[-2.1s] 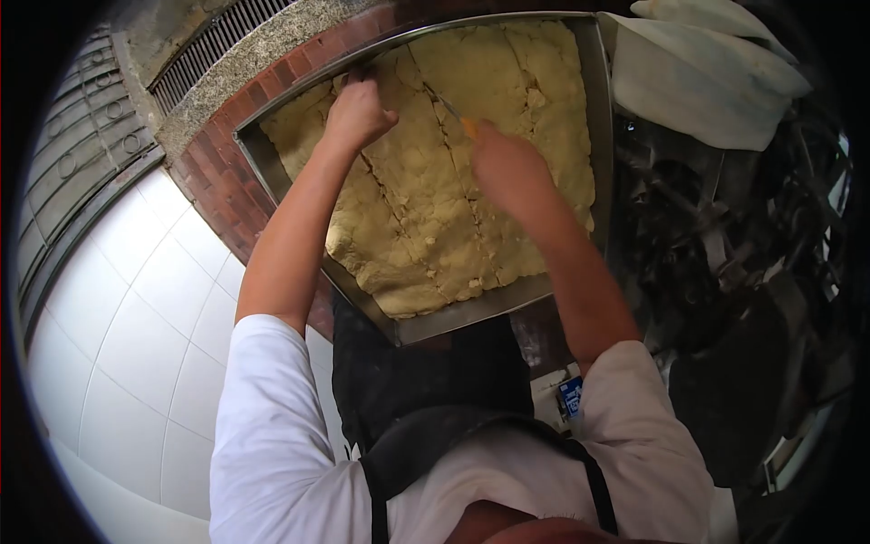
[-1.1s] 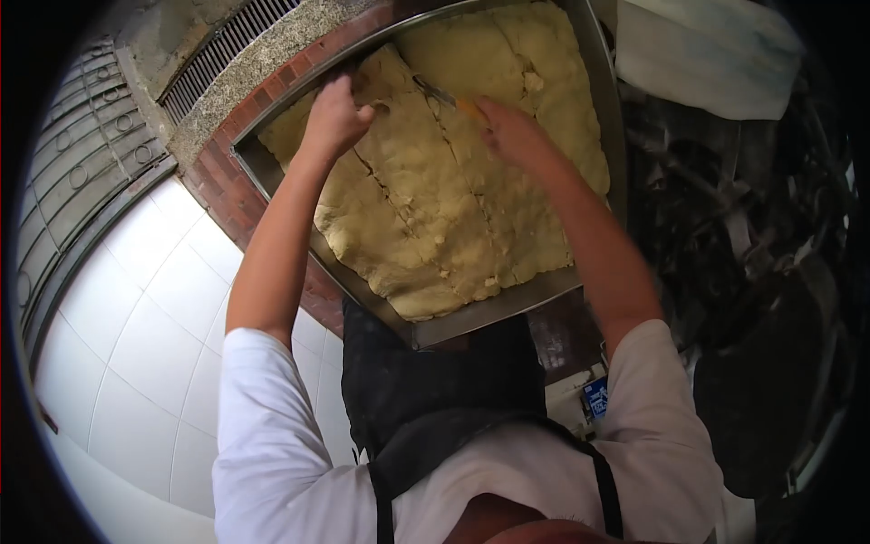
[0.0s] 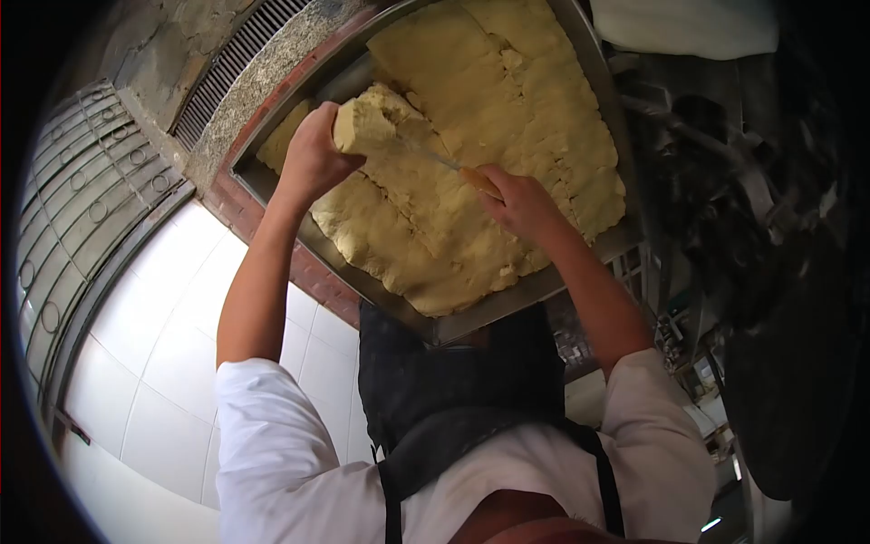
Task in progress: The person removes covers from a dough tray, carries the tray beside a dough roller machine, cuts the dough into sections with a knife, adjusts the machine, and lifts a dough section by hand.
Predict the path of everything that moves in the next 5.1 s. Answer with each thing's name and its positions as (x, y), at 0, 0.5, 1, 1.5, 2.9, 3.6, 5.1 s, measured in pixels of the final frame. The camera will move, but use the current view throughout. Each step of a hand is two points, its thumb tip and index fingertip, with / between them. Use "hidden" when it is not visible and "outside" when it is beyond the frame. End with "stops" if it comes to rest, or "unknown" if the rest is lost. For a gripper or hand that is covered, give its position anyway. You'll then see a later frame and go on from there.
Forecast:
knife with orange wooden handle: (455, 167) (469, 147) (408, 99) hidden hidden (583, 193) (573, 134)
long rough strip of yellow dough: (423, 184) (413, 170) (407, 184) (399, 163) (425, 182) (414, 171) (398, 169)
left hand: (362, 150)/(345, 117) (351, 104)/(332, 89) (369, 93)/(360, 68) (507, 158)/(493, 160) (370, 105)/(334, 91) (352, 70)/(333, 96) (350, 90)/(362, 102)
right hand: (486, 196)/(484, 172) (480, 176)/(485, 147) (415, 129)/(420, 105) (457, 196)/(460, 197) (545, 309)/(543, 283) (600, 230)/(607, 212) (409, 133)/(422, 100)

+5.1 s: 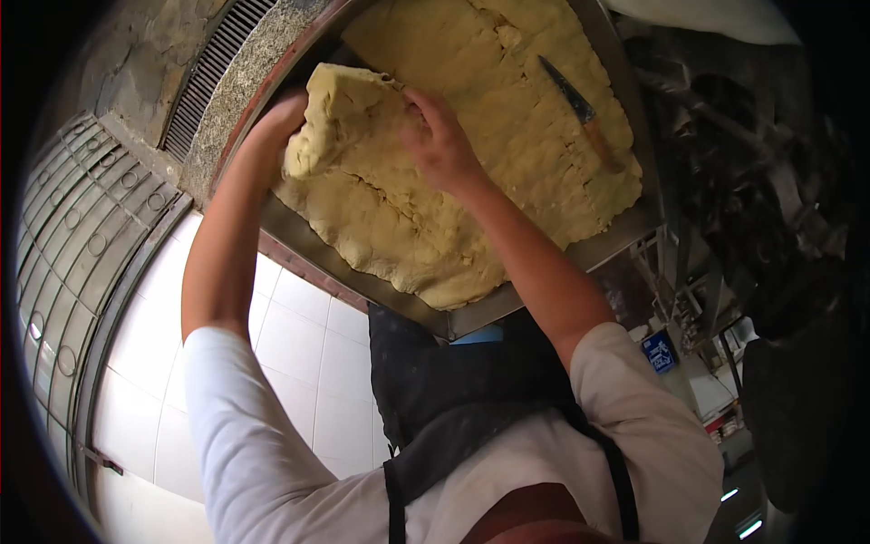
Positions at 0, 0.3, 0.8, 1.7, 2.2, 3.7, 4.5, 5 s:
long rough strip of yellow dough: (394, 166) (392, 156) (397, 160) (394, 208) (395, 214) (394, 233) (386, 205) (387, 200)
left hand: (328, 89)/(345, 100) (349, 79)/(362, 88) (369, 99)/(384, 98) (399, 143)/(403, 141) (419, 162)/(416, 159) (467, 216)/(469, 217) (492, 230)/(487, 225) (508, 245)/(505, 242)
right hand: (399, 132)/(409, 93) (396, 134)/(404, 96) (399, 150)/(415, 103) (435, 208)/(447, 167) (448, 237)/(463, 195) (499, 269)/(512, 253) (532, 263)/(543, 255) (530, 274)/(542, 260)

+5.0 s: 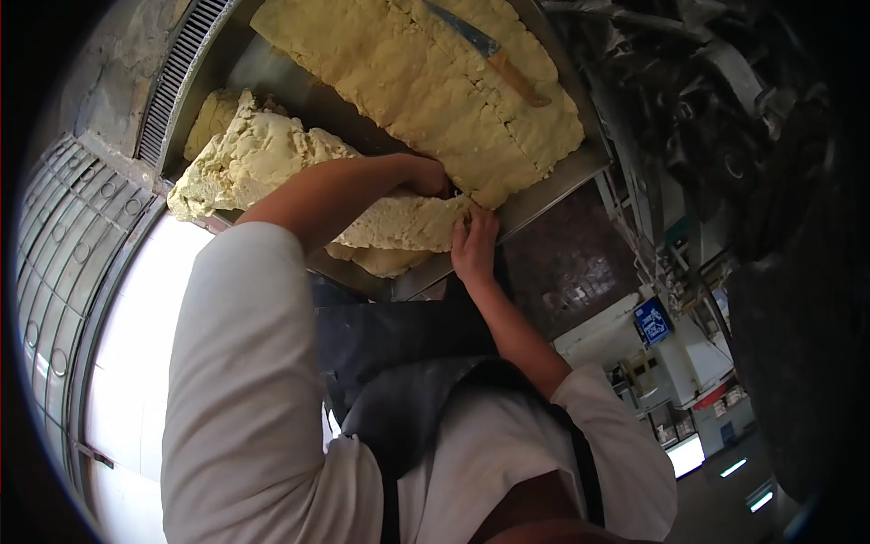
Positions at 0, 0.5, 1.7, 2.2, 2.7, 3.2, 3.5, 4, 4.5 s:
long rough strip of yellow dough: (319, 170) (318, 165) (332, 142) (339, 135) (332, 151) (280, 232) (284, 198) stops
wide flat strip of yellow dough: (415, 79) (415, 79) (415, 79) (415, 79) (415, 79) (415, 79) (415, 79) (415, 79) (393, 80)
left hand: (437, 198)/(437, 197) (446, 197)/(446, 201) (259, 123)/(281, 56) (283, 133)/(303, 62) (271, 139)/(279, 88) (198, 218)/(201, 167) (243, 154)/(246, 139) (281, 118)/(276, 75) (294, 15)/(279, 24)
right hand: (458, 224)/(471, 209) (454, 219)/(469, 204) (416, 250)/(446, 186) (416, 224)/(443, 175) (430, 245)/(458, 195) (409, 315)/(414, 252) (385, 264)/(386, 222) (444, 157)/(453, 123) (495, 78)/(508, 61)

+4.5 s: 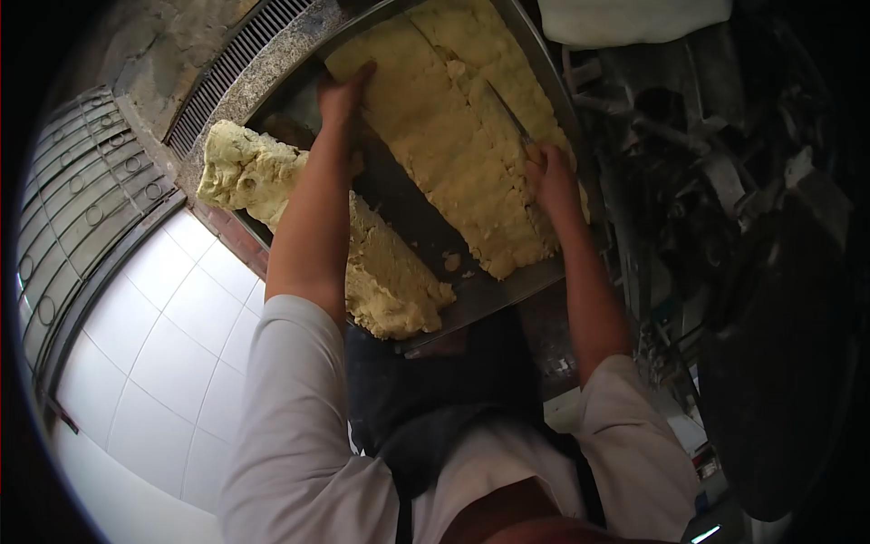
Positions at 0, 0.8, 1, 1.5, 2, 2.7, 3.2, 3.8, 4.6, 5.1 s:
knife with orange wooden handle: (522, 133) (423, 44) (446, 56) (507, 176) (528, 215) (550, 263) (543, 265) (658, 305) hidden hidden
wide flat strip of yellow dough: (438, 147) (428, 130) (425, 129) (425, 129) (425, 129) (452, 163) (451, 175) (441, 161) (438, 148) (429, 138)
left hand: (373, 66)/(354, 69) (357, 63)/(335, 62) (446, 14)/(444, 11) (540, 151)/(528, 155) (572, 253)/(568, 241) (498, 249)/(476, 236) (478, 266)/(467, 256) (397, 110)/(382, 103) (381, 120)/(358, 114) (363, 81)/(337, 83)
right hand: (528, 165)/(540, 151) (444, 66)/(443, 50) (440, 64)/(435, 53) (503, 186)/(507, 181) (556, 283)/(560, 264) (568, 281)/(562, 265) (566, 293)/(566, 276) (651, 320)/(660, 317) (483, 216)/(506, 198) (482, 217)/(506, 197)

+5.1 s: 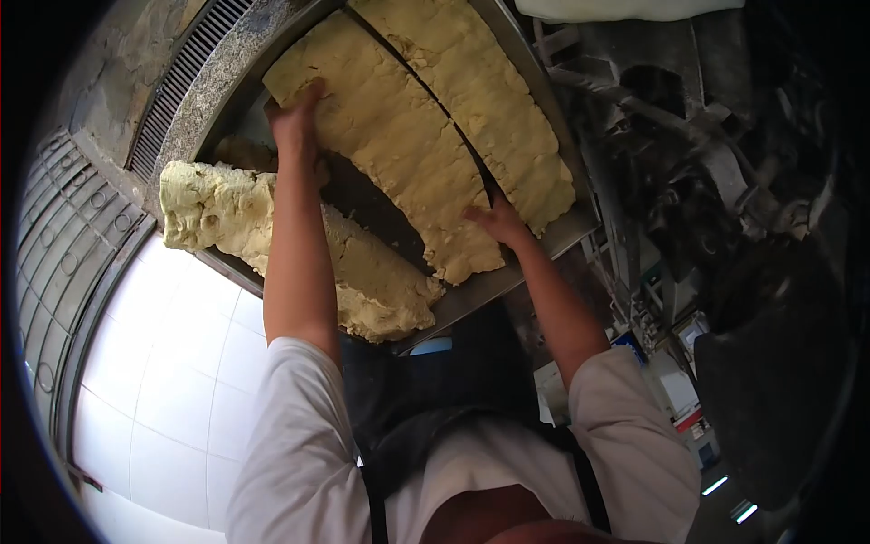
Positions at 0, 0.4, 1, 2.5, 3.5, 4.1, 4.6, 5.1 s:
wide flat strip of yellow dough: (397, 139) (387, 141) (398, 143) (404, 189) (476, 104) (487, 102) (496, 119) (505, 130)
left hand: (316, 84)/(289, 89) (314, 121)/(295, 119) (308, 85)/(301, 77) (265, 192)/(231, 136) (371, 34)/(355, 21) (346, 60)/(332, 56) (423, 217)/(427, 209) (467, 256)/(470, 248)
right hand: (463, 213)/(486, 185) (463, 211)/(487, 183) (463, 214)/(486, 182) (529, 288)/(546, 238) (563, 191)/(586, 177) stops

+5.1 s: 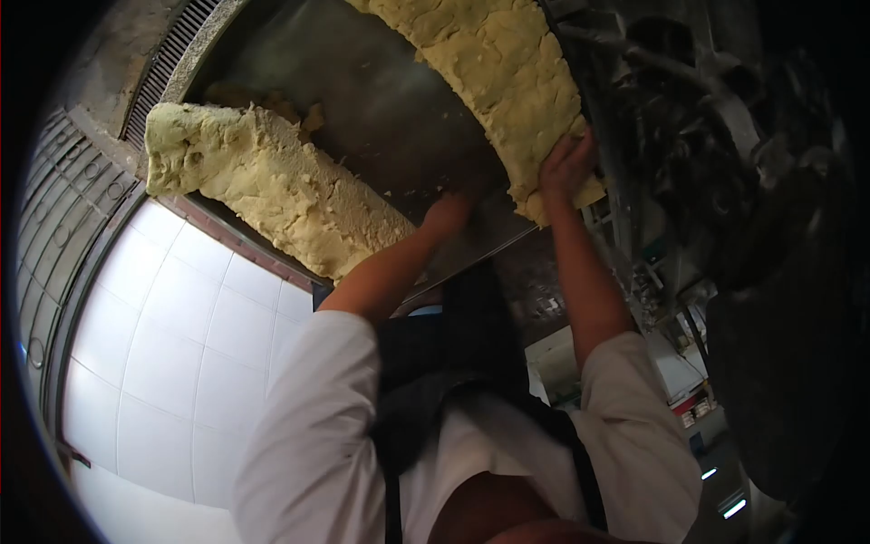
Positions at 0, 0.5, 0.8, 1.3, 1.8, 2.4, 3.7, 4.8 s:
left hand: (464, 207)/(467, 200) (333, 263)/(329, 253) (318, 271)/(304, 261) (358, 255)/(353, 257) (354, 248)/(353, 259) (493, 382)/(471, 364) (745, 385)/(751, 381) (739, 402)/(753, 395)
right hand: (565, 135)/(586, 124) (565, 132)/(586, 122) (556, 149)/(580, 138) (326, 236)/(354, 263) (330, 243)/(354, 254) (519, 360)/(504, 348) (814, 295)/(814, 287) (811, 304)/(821, 304)

